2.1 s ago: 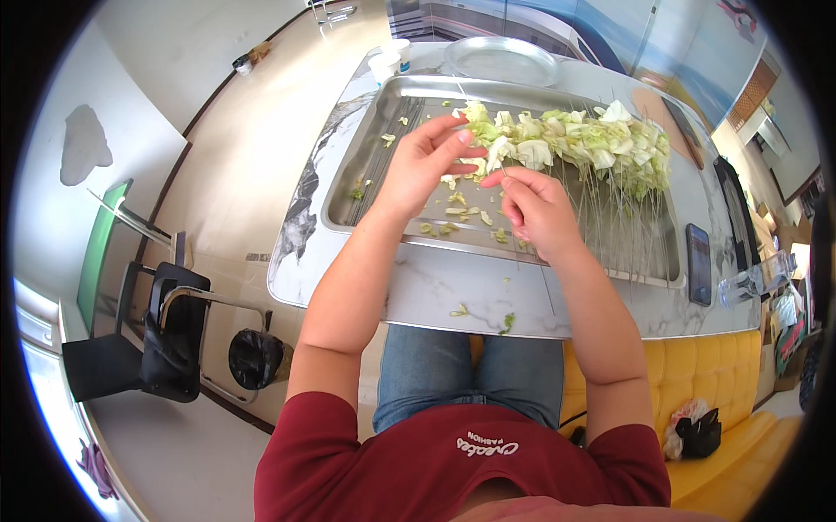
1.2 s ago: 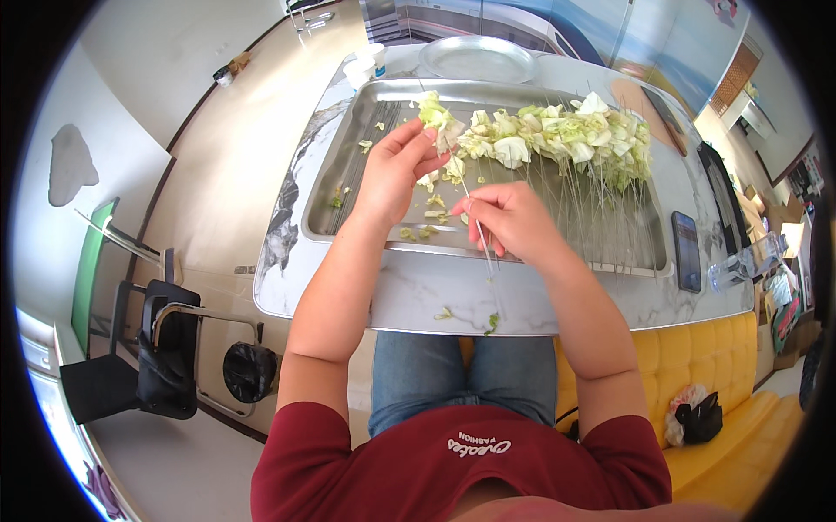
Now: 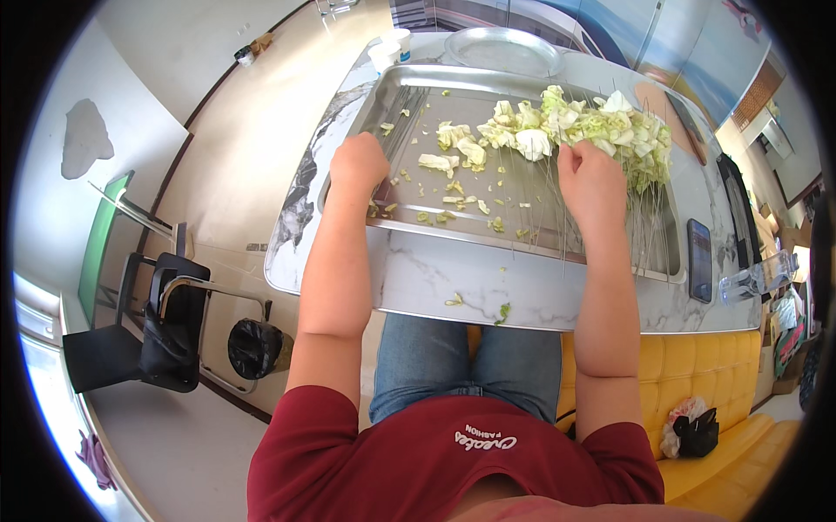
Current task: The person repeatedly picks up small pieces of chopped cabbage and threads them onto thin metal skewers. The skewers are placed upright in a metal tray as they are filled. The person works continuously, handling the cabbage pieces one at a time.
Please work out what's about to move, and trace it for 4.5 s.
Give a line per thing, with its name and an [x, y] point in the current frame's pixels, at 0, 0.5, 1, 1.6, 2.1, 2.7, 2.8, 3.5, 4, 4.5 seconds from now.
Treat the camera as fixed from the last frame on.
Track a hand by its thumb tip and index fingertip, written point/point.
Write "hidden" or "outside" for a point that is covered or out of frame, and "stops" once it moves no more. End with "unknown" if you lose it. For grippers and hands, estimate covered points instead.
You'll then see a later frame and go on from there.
thin metal skewer: hidden [519, 203] [535, 208] [491, 187] [491, 190] [492, 183] [492, 183] [508, 185] [516, 178] [509, 181]
long white cabbage piece: [438, 162] [438, 162] [431, 136] [422, 102] [425, 107] [440, 112] [441, 112] [489, 140] [504, 132] [495, 142]
left hand: [369, 167]/[371, 163] [508, 215]/[511, 218] [429, 168]/[430, 161] [417, 108]/[417, 107] [418, 110]/[422, 112] [437, 117]/[436, 116] [438, 117]/[437, 116] [479, 147]/[480, 144] [449, 123]/[456, 123] [434, 166]/[451, 157]
right hand: [564, 150]/[575, 168] [528, 150]/[510, 150] [536, 147]/[511, 151] [489, 188]/[483, 199] [487, 193]/[480, 204] [491, 187]/[480, 198] [492, 186]/[481, 197] [501, 168]/[485, 178] [511, 162]/[493, 169] unknown

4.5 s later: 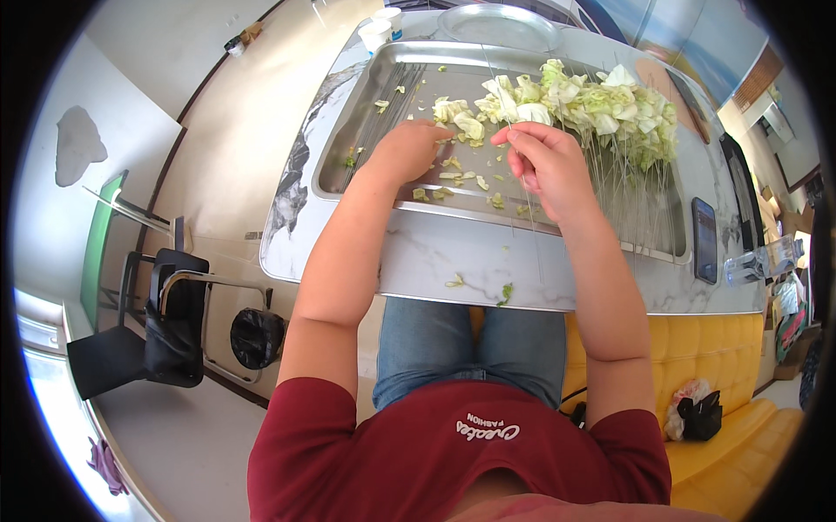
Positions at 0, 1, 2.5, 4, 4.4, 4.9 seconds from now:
thin metal skewer: [509, 158] [496, 164] [497, 160] [543, 153] [539, 153] [535, 163]
long white cabbage piece: [493, 117] [476, 138] [477, 134] [532, 102] [530, 101] [525, 104]
ragged pale cabbage piece: hidden [422, 75] [437, 79] [521, 79] stops
small pale cabbage piece: hidden hidden hidden hidden [441, 71] [491, 118]
left hand: [430, 145]/[447, 135] [405, 85]/[409, 70] [425, 92]/[422, 76] [433, 105]/[436, 94] [439, 76]/[443, 68] [488, 127]/[486, 114]

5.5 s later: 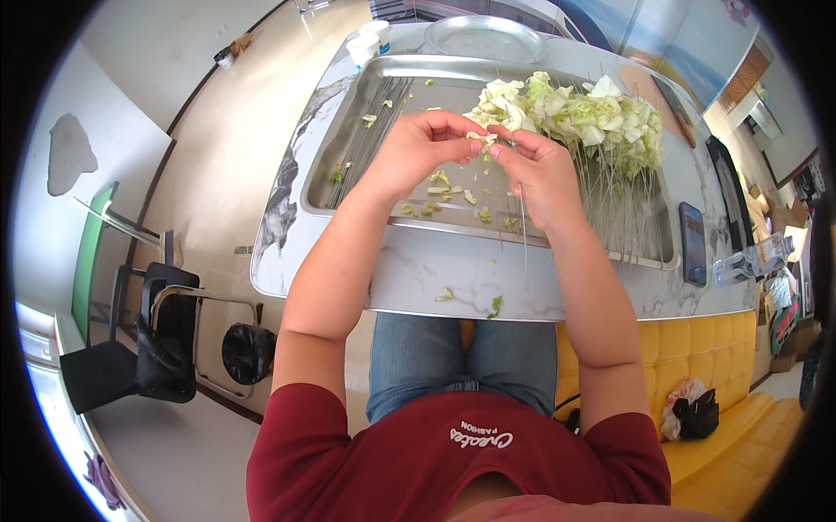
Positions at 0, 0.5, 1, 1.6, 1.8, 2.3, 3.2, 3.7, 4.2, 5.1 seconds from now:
thin metal skewer: [521, 180] [529, 187] [522, 186] [515, 183] [493, 175] [490, 175] [488, 176] [497, 174] stops
long white cabbage piece: [513, 115] hidden hidden [517, 117] [478, 142] [475, 143] [475, 145] [484, 141] [483, 141] [490, 133]
ragged pale cabbage piece: [504, 97] hidden hidden [504, 97] [463, 125] [459, 127] [457, 129] [470, 123] [470, 121] [475, 116]
small pale cabbage piece: [483, 138] [505, 132] [484, 119] [458, 105] [418, 85] [419, 84] [421, 84] [451, 102] [455, 106] [458, 86]
left hand: [476, 146]/[480, 133] [496, 156]/[500, 137] [495, 156]/[496, 137] [452, 119]/[446, 105] [414, 99]/[408, 88] [412, 97]/[408, 91] [420, 97]/[412, 88] [440, 115]/[440, 105] [433, 116]/[438, 102] [466, 129]/[465, 114]
right hand: [492, 149]/[490, 140] [513, 135]/[512, 143] [508, 136]/[506, 143] [502, 143]/[483, 148] [482, 169]/[463, 177] [480, 174]/[463, 187] [479, 174]/[463, 188] [487, 168]/[472, 183] [485, 166]/[469, 181] [489, 158]/[472, 166]

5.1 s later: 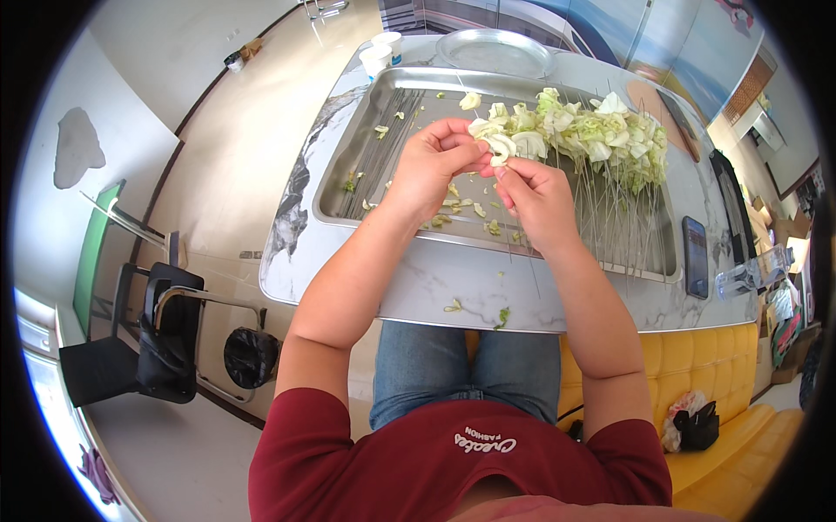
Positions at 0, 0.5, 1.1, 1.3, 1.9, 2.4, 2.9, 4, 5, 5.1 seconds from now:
thin metal skewer: [509, 187] [499, 185] [492, 183] [518, 183] [566, 169] [565, 166] hidden hidden hidden hidden
long white cabbage piece: [500, 147] [487, 158] [476, 146] [503, 139] hidden hidden hidden hidden hidden hidden
ragged pale cabbage piece: [486, 130] [473, 143] [467, 131] [492, 121] hidden hidden hidden hidden hidden hidden
small pale cabbage piece: [470, 100] [454, 117] [448, 108] [477, 99] hidden hidden hidden hidden hidden hidden
pale green cabbage leaf piece: hidden hidden hidden hidden hidden hidden hidden [452, 92] [459, 101] [491, 122]
left hand: [478, 143]/[476, 128] [440, 110]/[455, 109] [450, 119]/[455, 103] [453, 118]/[460, 104] [366, 167]/[362, 161] [362, 149]/[359, 145] [507, 209]/[506, 212] [439, 103]/[439, 97] [450, 114]/[446, 107] [475, 132]/[470, 124]
right hand: [499, 172]/[483, 179] [492, 180]/[478, 187] [491, 181]/[482, 191] [515, 175]/[510, 178] [570, 159]/[574, 170] [574, 142]/[577, 152] [522, 154]/[508, 159] [494, 176]/[482, 185] [496, 175]/[485, 187] [502, 168]/[490, 179]

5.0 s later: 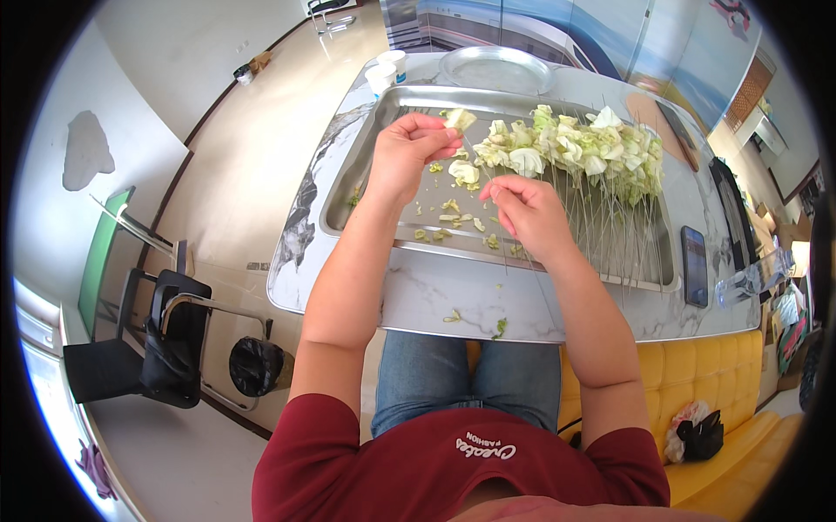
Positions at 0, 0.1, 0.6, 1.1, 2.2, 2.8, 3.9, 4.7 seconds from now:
thin metal skewer: [498, 193] [506, 190] [532, 192] [532, 194] [498, 198] [495, 201] [504, 197] [519, 202]
pale green cabbage leaf piece: [458, 120] [489, 139] [524, 143] [524, 145] [484, 176] [482, 178] [494, 165] [505, 156]
whitish cabbage leaf piece: hidden [458, 147] [458, 147] [457, 115] [454, 120] [453, 119] [491, 138] [504, 135]
left hand: [450, 132]/[446, 126] [474, 149]/[469, 142] [431, 143]/[434, 136] [441, 130]/[437, 119] [437, 130]/[444, 126] [435, 128]/[443, 131] [476, 152]/[477, 153] [459, 149]/[461, 136]
right hand: [494, 190]/[483, 202] [500, 184]/[488, 194] [521, 165]/[507, 175] [523, 167]/[508, 175] [490, 196]/[482, 206] [490, 198]/[482, 210] [497, 186]/[485, 190] [511, 177]/[497, 180]

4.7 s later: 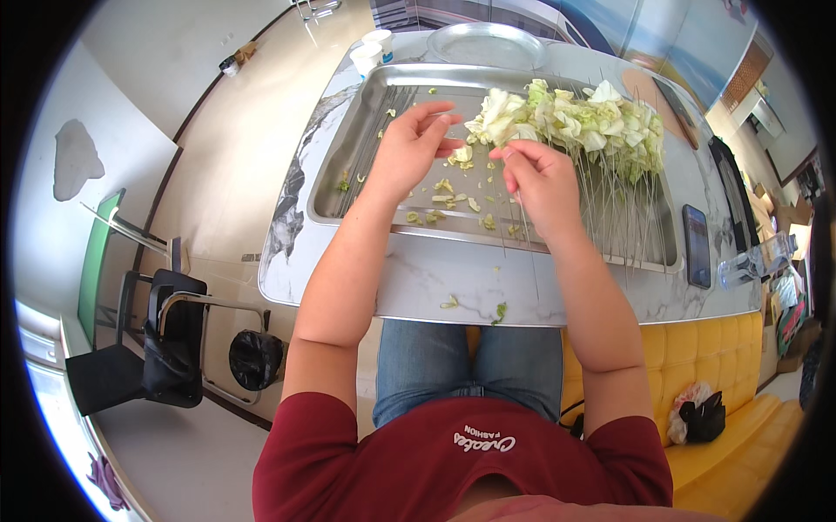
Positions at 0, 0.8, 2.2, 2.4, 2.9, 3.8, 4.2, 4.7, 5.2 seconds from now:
thin metal skewer: [516, 180] [531, 178] [493, 177] [495, 177] [492, 177] [499, 171] [496, 173] [498, 173] [579, 154]
pale green cabbage leaf piece: [500, 132] [517, 120] [478, 152] [479, 152] [477, 152] [488, 138] [483, 131] [488, 134] [577, 112]
whitish cabbage leaf piece: [499, 108] [518, 100] [475, 132] [477, 132] [474, 134] [491, 114] [479, 108] [484, 110] [572, 95]
small cabbage sliver: hidden hidden [439, 95] [442, 94] [456, 116] [473, 104] [459, 97] [467, 96] [571, 66]
left hand: [451, 126]/[452, 113] [440, 141]/[442, 133] [422, 96]/[429, 92] [430, 96]/[432, 91] [446, 119]/[435, 102] [472, 122]/[475, 118] [464, 123]/[461, 109] [474, 132]/[470, 112] [464, 118]/[467, 100]
right hand: [507, 154]/[492, 158] [521, 142]/[506, 148] [489, 177]/[483, 186] [488, 177]/[483, 185] [487, 176]/[482, 184] [495, 165]/[487, 168] [490, 168]/[480, 170] [492, 170]/[484, 175] [580, 136]/[574, 140]

